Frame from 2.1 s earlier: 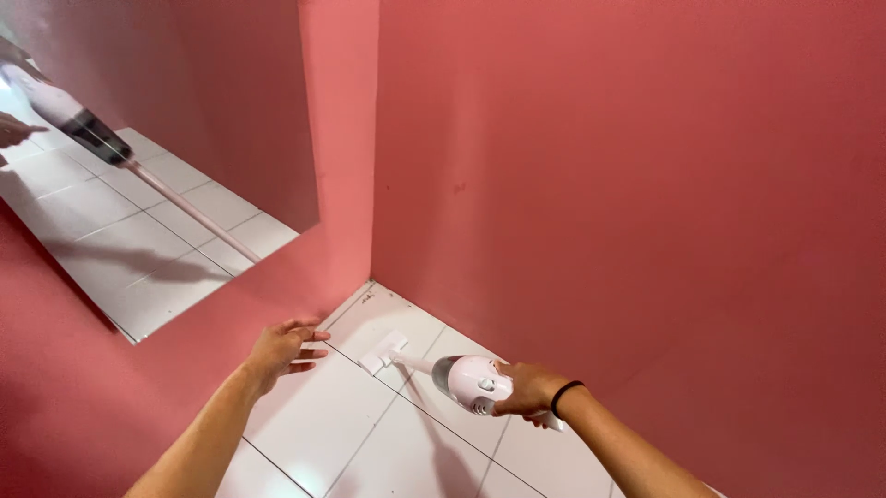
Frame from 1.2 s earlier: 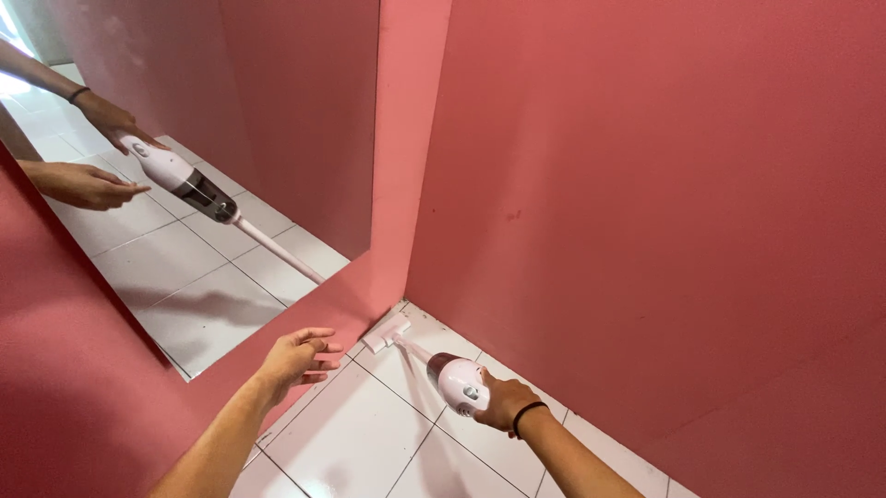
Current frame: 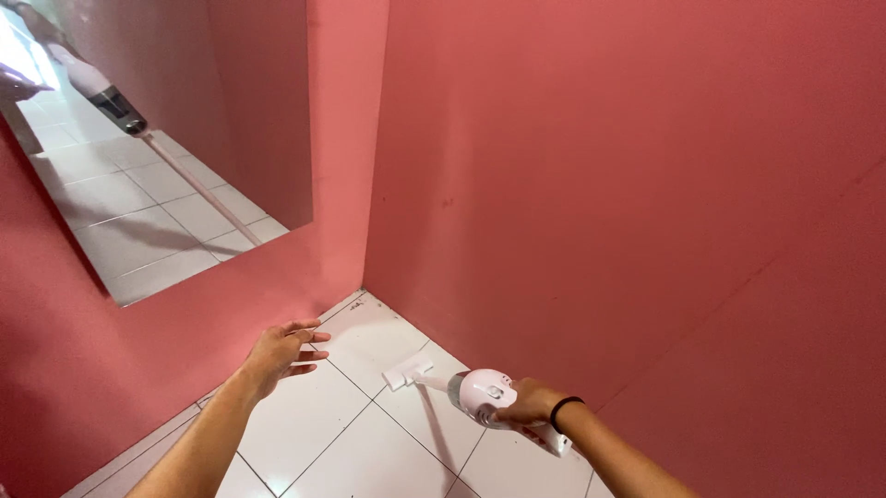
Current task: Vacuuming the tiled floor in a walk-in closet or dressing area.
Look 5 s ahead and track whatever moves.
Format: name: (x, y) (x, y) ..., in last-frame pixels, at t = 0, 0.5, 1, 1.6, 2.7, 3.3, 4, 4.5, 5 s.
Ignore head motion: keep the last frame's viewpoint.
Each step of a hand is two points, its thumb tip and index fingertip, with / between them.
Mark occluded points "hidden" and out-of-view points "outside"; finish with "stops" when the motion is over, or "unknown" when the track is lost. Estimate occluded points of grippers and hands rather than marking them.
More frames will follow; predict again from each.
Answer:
white and pink stick vacuum cleaner: (476, 394) (443, 355) (413, 342) (413, 362) (472, 432) (415, 403) (370, 394) (378, 394) (439, 419)
left hand: (309, 332)/(316, 323) (282, 300)/(290, 294) (260, 302)/(272, 296) (262, 330)/(272, 321) (279, 375)/(290, 362) (212, 375)/(223, 364) (165, 398)/(181, 382) (173, 395)/(189, 381) (245, 383)/(252, 374)
right hand: (496, 418)/(507, 405) (471, 386)/(471, 344) (440, 375)/(444, 336) (422, 382)/(431, 386) (532, 465)/(517, 417) (462, 431)/(456, 385) (405, 425)/(411, 380) (406, 419)/(411, 389) (483, 444)/(477, 407)

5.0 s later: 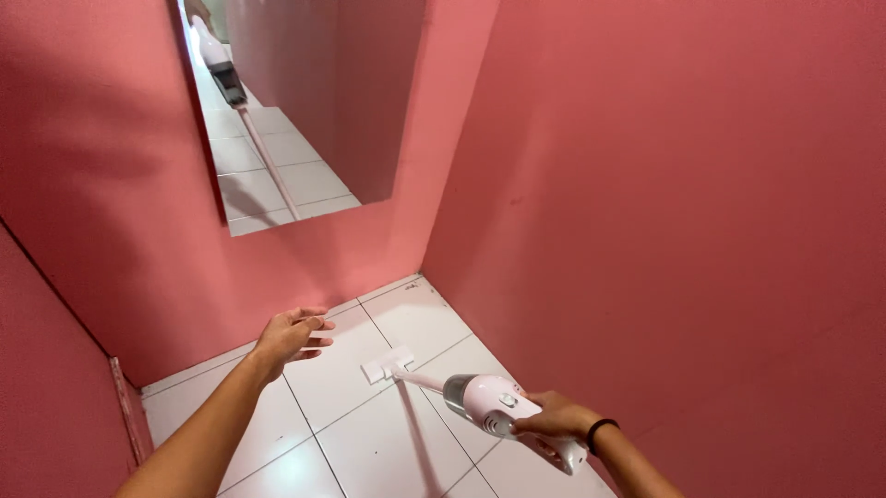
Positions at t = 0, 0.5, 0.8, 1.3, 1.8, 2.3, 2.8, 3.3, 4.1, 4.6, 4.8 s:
white and pink stick vacuum cleaner: (478, 397) (506, 411) (490, 392) (444, 359) (402, 340) (414, 349) (458, 380) (499, 406) (439, 398) (381, 365) (362, 362)
left hand: (318, 320)/(324, 315) (339, 321)/(346, 312) (317, 314)/(324, 307) (278, 304)/(287, 298) (239, 309)/(249, 304) (256, 316)/(264, 309) (297, 326)/(302, 319) (313, 336)/(317, 327) (262, 356)/(269, 347) (216, 333)/(223, 323) (192, 344)/(201, 333)
right hand: (516, 429)/(516, 396) (556, 442)/(549, 422) (535, 423)/(530, 394) (482, 388)/(482, 362) (430, 369)/(438, 339) (434, 376)/(435, 368) (495, 406)/(493, 373) (549, 432)/(542, 415) (491, 433)/(475, 383) (407, 399)/(419, 356) (384, 390)/(397, 356)

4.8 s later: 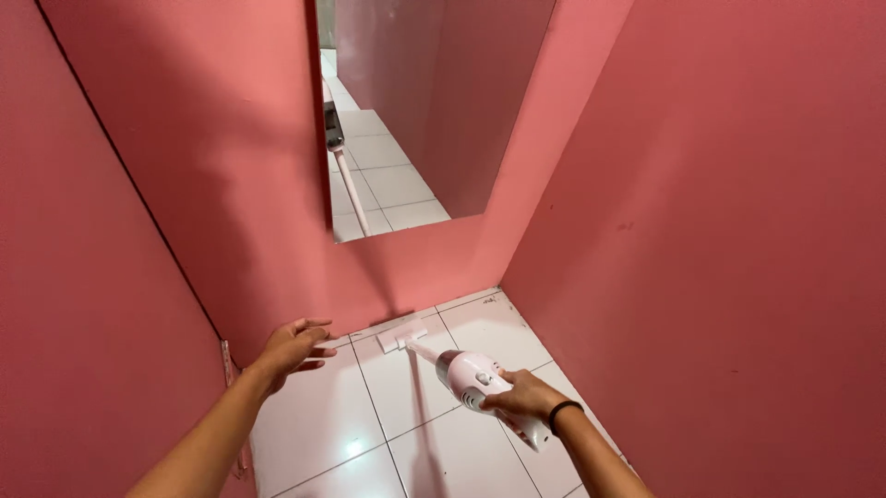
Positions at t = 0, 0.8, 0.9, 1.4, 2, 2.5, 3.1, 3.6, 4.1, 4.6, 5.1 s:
white and pink stick vacuum cleaner: (465, 373) (519, 423) (529, 432) (522, 461) (420, 437) (389, 422) (389, 408) (364, 419) (361, 435) (316, 441) (295, 430)
left hand: (324, 331)/(330, 322) (376, 374)/(378, 362) (381, 380)/(382, 368) (335, 379)/(340, 367) (268, 404)/(276, 388) (253, 436)/(259, 421) (301, 429)/(305, 417) (379, 434)/(377, 424) (390, 434)/(342, 405) (345, 435)/(314, 413) (299, 454)/(270, 417)
right hand: (486, 406)/(498, 373) (551, 438)/(552, 448) (565, 453)/(566, 454) (578, 486)/(560, 459) (446, 466)/(448, 438) (411, 450)/(417, 435) (398, 428)/(405, 424) (372, 423)/(354, 430) (370, 427)/(344, 448) (371, 432)/(348, 459) (424, 372)/(402, 368)

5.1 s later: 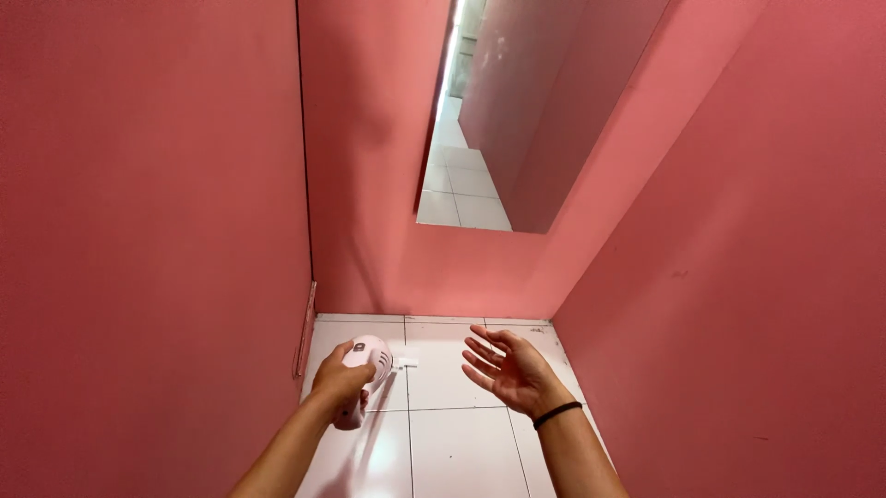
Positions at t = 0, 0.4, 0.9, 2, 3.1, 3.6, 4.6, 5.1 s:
white and pink stick vacuum cleaner: (370, 357) (378, 339) (382, 333) (338, 366) (303, 366) (325, 346) (346, 381) (347, 413)
left hand: (369, 374)/(354, 342) (381, 359)/(361, 329) (385, 355)/(367, 327) (331, 382)/(315, 346) (307, 376)/(279, 356) (329, 364)/(302, 339) (349, 406)/(325, 365) (354, 436)/(332, 395)
right hand: (492, 331)/(472, 327) (493, 330)/(475, 326) (493, 337)/(479, 335) (492, 366)/(477, 361) (449, 372)/(432, 366) (461, 359)/(445, 357) (527, 416)/(508, 416) (467, 419)/(452, 419)

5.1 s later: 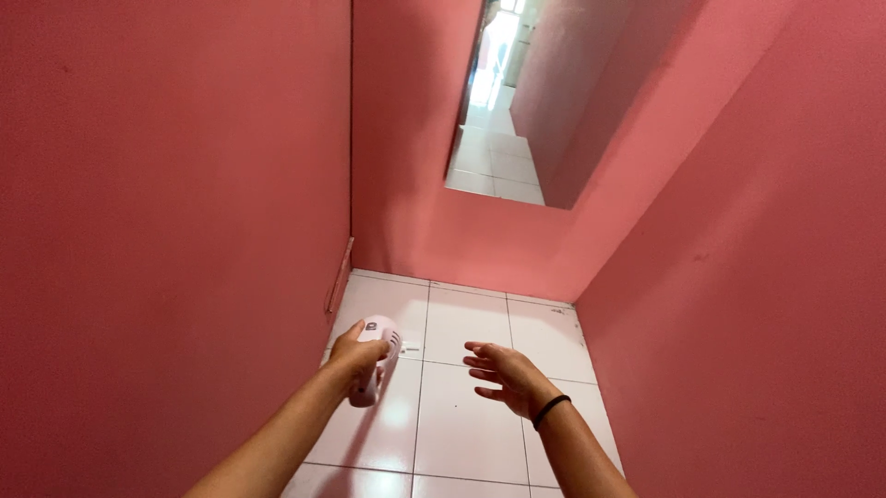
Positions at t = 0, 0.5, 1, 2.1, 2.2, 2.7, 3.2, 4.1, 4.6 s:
white and pink stick vacuum cleaner: (379, 336) (407, 332) (413, 322) (409, 289) (410, 286) (410, 282) (408, 273) (412, 296) (410, 323)
left hand: (384, 353)/(367, 322) (431, 327)/(407, 325) (415, 319)/(438, 323) (355, 300)/(364, 296) (348, 300)/(358, 297) (329, 294)/(338, 288) (329, 290)/(339, 285) (332, 298)/(339, 299) (349, 310)/(353, 306)
right hand: (480, 346)/(467, 349) (432, 326)/(421, 341) (414, 317)/(422, 326) (422, 287)/(417, 297) (426, 282)/(421, 293) (429, 275)/(424, 286) (424, 267)/(417, 279) (433, 292)/(426, 306) (432, 307)/(421, 327)

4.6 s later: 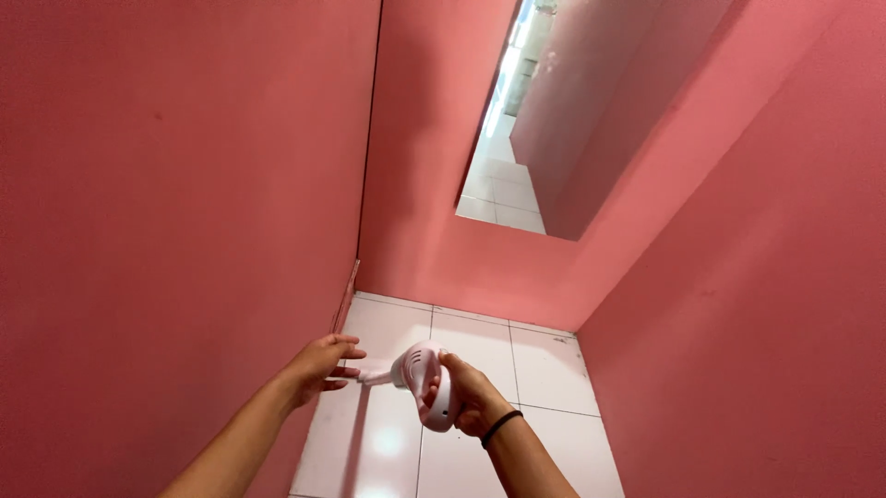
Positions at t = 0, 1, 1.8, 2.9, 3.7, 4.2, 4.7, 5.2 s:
white and pink stick vacuum cleaner: (419, 367) (376, 363) (335, 348) (341, 333) (332, 332) (330, 354) (323, 406) (313, 442)
left hand: (354, 350)/(357, 344) (383, 371)/(388, 373) (347, 363)/(318, 345) (346, 351)/(322, 323) (338, 354)/(313, 325) (337, 378)/(314, 344) (324, 441)/(306, 396) (321, 474)/(297, 424)
right hand: (444, 350)/(431, 370) (383, 361)/(361, 383) (388, 339)/(379, 347) (472, 295)/(464, 296) (477, 307)/(466, 307) (487, 344)/(476, 340) (496, 395)/(483, 388) (518, 464)/(501, 449)

